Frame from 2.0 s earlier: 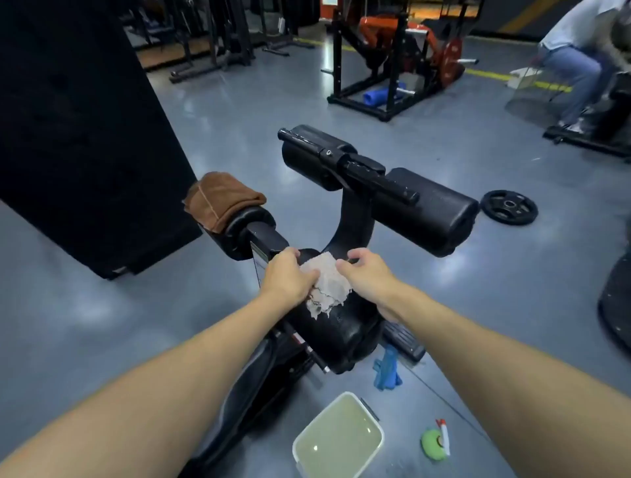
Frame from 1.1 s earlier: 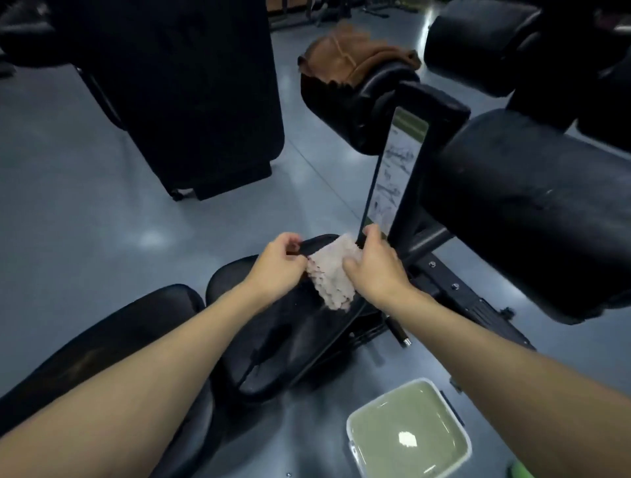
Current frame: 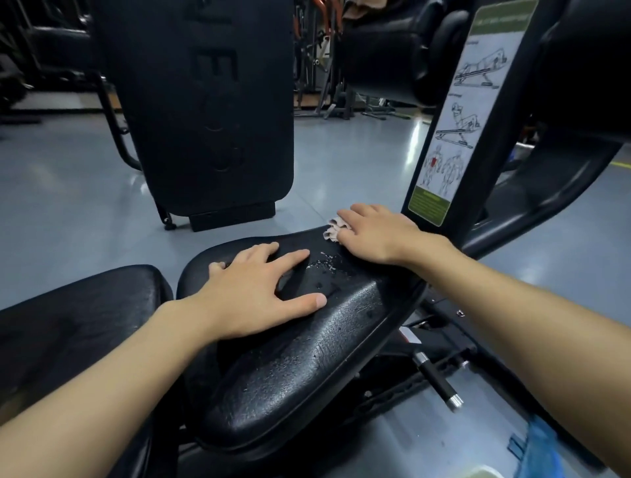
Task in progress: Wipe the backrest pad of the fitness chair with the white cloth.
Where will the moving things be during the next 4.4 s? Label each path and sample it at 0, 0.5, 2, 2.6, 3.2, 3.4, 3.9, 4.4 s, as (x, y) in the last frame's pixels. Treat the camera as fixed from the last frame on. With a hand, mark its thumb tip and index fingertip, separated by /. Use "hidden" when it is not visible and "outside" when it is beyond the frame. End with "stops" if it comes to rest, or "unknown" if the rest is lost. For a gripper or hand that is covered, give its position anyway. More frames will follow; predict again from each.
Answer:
small white cloth: (338, 231) (359, 253) (347, 277) (332, 259) (304, 255) (321, 282) (308, 281) (276, 247)
left hand: (324, 299)/(308, 248) (325, 294)/(305, 250) (301, 317)/(292, 266) (281, 322)/(279, 271) (280, 318)/(278, 269) (279, 317)/(272, 278) (243, 342)/(245, 282) (240, 340)/(243, 281)
right hand: (339, 227)/(340, 213) (365, 256)/(355, 228) (340, 286)/(331, 246) (320, 263)/(314, 237) (299, 252)/(297, 231) (314, 292)/(305, 256) (300, 278)/(298, 245) (269, 242)/(274, 230)

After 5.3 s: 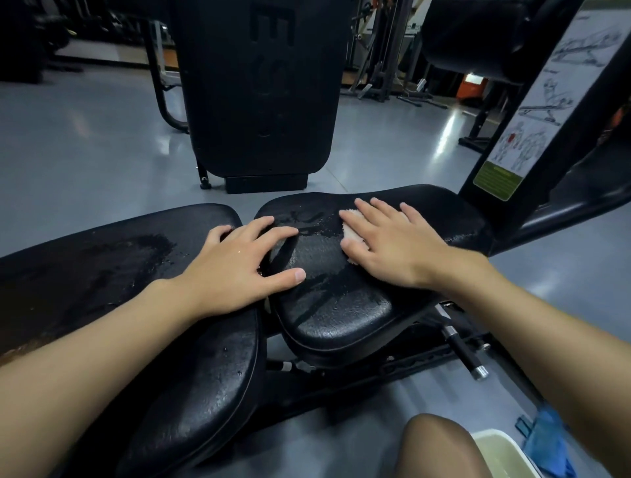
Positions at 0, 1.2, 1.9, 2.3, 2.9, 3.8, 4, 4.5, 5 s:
small white cloth: (353, 236) (349, 299) (303, 200) (300, 210) (324, 292) (266, 205) (270, 226) (299, 300) (265, 229)
left hand: (301, 270)/(298, 229) (282, 275)/(289, 231) (284, 276)/(282, 220) (277, 281)/(276, 223) (267, 282)/(261, 232) (259, 276)/(260, 234) (245, 262)/(252, 237) (237, 261)/(252, 240) (236, 253)/(247, 224)
right hand: (345, 236)/(341, 207) (347, 288)/(349, 243) (297, 197)/(304, 188) (297, 208)/(300, 193) (317, 297)/(320, 251) (263, 203)/(268, 195) (266, 228)/(263, 208) (292, 328)/(290, 287) (261, 233)/(258, 211)

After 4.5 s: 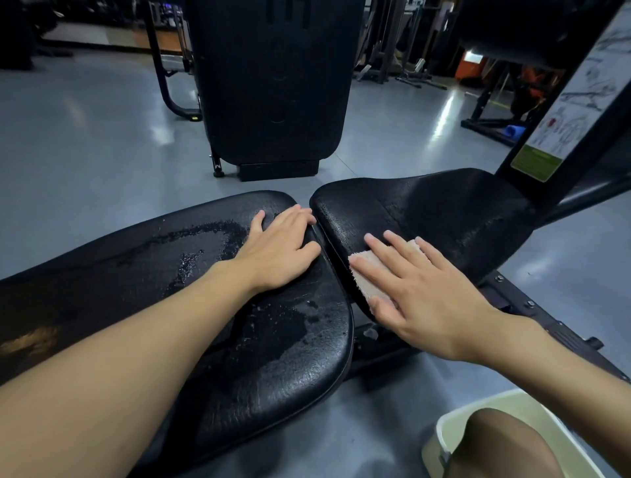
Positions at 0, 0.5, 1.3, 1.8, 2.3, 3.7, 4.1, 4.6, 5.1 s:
small white cloth: (375, 275) (324, 213) (353, 185) (455, 173) (360, 207) (438, 212) (381, 259) (468, 209) (452, 233)
left hand: (313, 242)/(316, 224) (307, 235)/(311, 209) (362, 241)/(343, 205) (360, 240)/(341, 204) (361, 257)/(325, 212) (382, 249)/(375, 217) (351, 226)/(359, 217) (378, 253)/(376, 228) (383, 265)/(375, 228)
right hand: (375, 298)/(362, 264) (323, 217)/(314, 197) (355, 187)/(349, 177) (454, 173)/(452, 161) (344, 216)/(338, 192) (433, 216)/(422, 193) (373, 283)/(358, 248) (466, 215)/(458, 191) (437, 244)/(439, 210)

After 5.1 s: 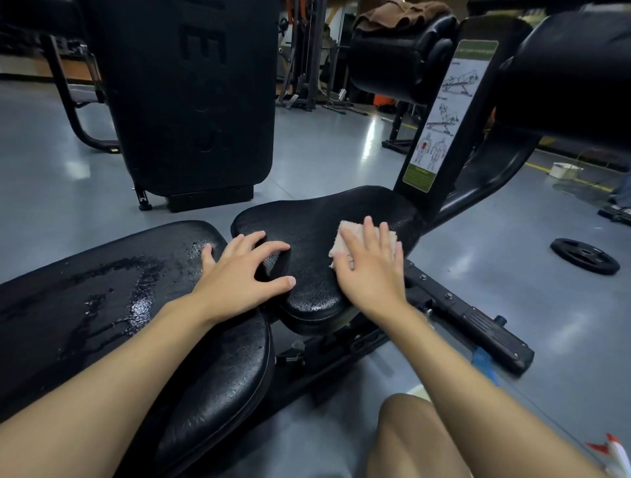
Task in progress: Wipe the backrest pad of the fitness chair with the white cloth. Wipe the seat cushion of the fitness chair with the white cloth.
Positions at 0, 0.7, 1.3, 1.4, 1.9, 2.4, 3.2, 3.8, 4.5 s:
small white cloth: (356, 242) (369, 254) (359, 274) (374, 262) (408, 218) (384, 195) (370, 193) (365, 190) (361, 188)
left hand: (294, 278)/(289, 246) (313, 267)/(316, 239) (327, 256)/(332, 232) (329, 256)/(332, 234) (338, 249)/(339, 225) (357, 234)/(355, 209) (359, 233)/(358, 208) (379, 197)/(380, 202) (366, 189)/(368, 185)
right hand: (344, 254)/(344, 224) (351, 258)/(371, 231) (333, 280)/(348, 248) (349, 262)/(366, 236) (397, 218)/(419, 199) (386, 192)/(375, 182) (372, 188)/(359, 181) (388, 173)/(384, 153) (377, 187)/(372, 177)

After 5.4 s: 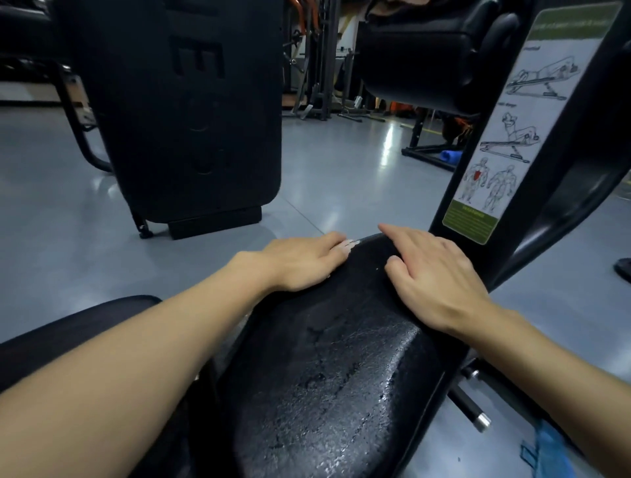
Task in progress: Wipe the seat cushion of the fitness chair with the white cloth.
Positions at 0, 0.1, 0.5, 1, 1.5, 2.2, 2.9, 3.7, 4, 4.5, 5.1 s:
small white cloth: (347, 246) (313, 258) (299, 269) (319, 253) (233, 271) (239, 320) (227, 346) (234, 452) (145, 379) (118, 466) outside
left hand: (348, 245)/(343, 242) (317, 259)/(296, 264) (293, 259)/(277, 271) (322, 246)/(312, 262) (235, 267)/(230, 270) (254, 324)/(217, 320) (262, 346)/(204, 332) outside/(208, 412) (143, 412)/(122, 337) outside/(24, 462) outside/(42, 460)
right hand: (394, 254)/(379, 224) (388, 256)/(374, 235) (344, 266)/(364, 240) (343, 280)/(369, 267) (308, 296)/(317, 277) (305, 331)/(299, 301) (304, 331)/(293, 299) (324, 375)/(307, 336) (264, 380)/(255, 329) outside/(144, 445) outside/(132, 405)

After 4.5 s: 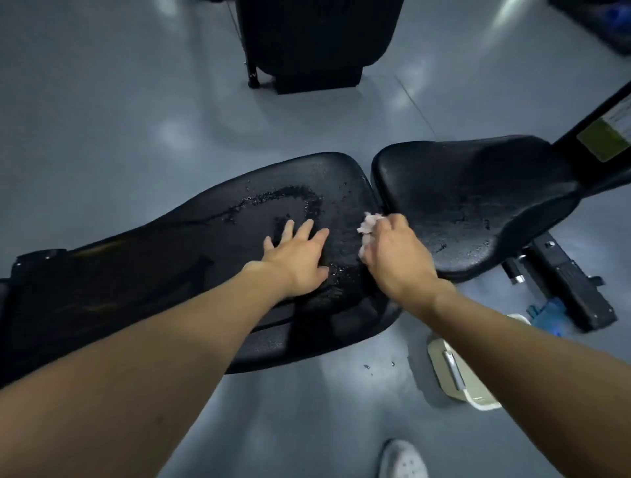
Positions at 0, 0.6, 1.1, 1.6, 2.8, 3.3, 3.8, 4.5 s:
small white cloth: (371, 233) (366, 262) (368, 256) (339, 169) (363, 271) (354, 278) (316, 171) (329, 253)
left hand: (324, 264)/(322, 223) (330, 273)/(324, 225) (317, 270)/(315, 209) (315, 268)/(315, 212) (315, 262)/(307, 209) (286, 286)/(280, 214) (285, 282)/(281, 214) (285, 276)/(278, 212)
right hand: (368, 240)/(376, 228) (357, 230)/(368, 211) (358, 266)/(387, 232) (335, 172)/(350, 156) (360, 275)/(363, 241) (346, 288)/(355, 245) (311, 175)/(321, 151) (325, 258)/(325, 225)

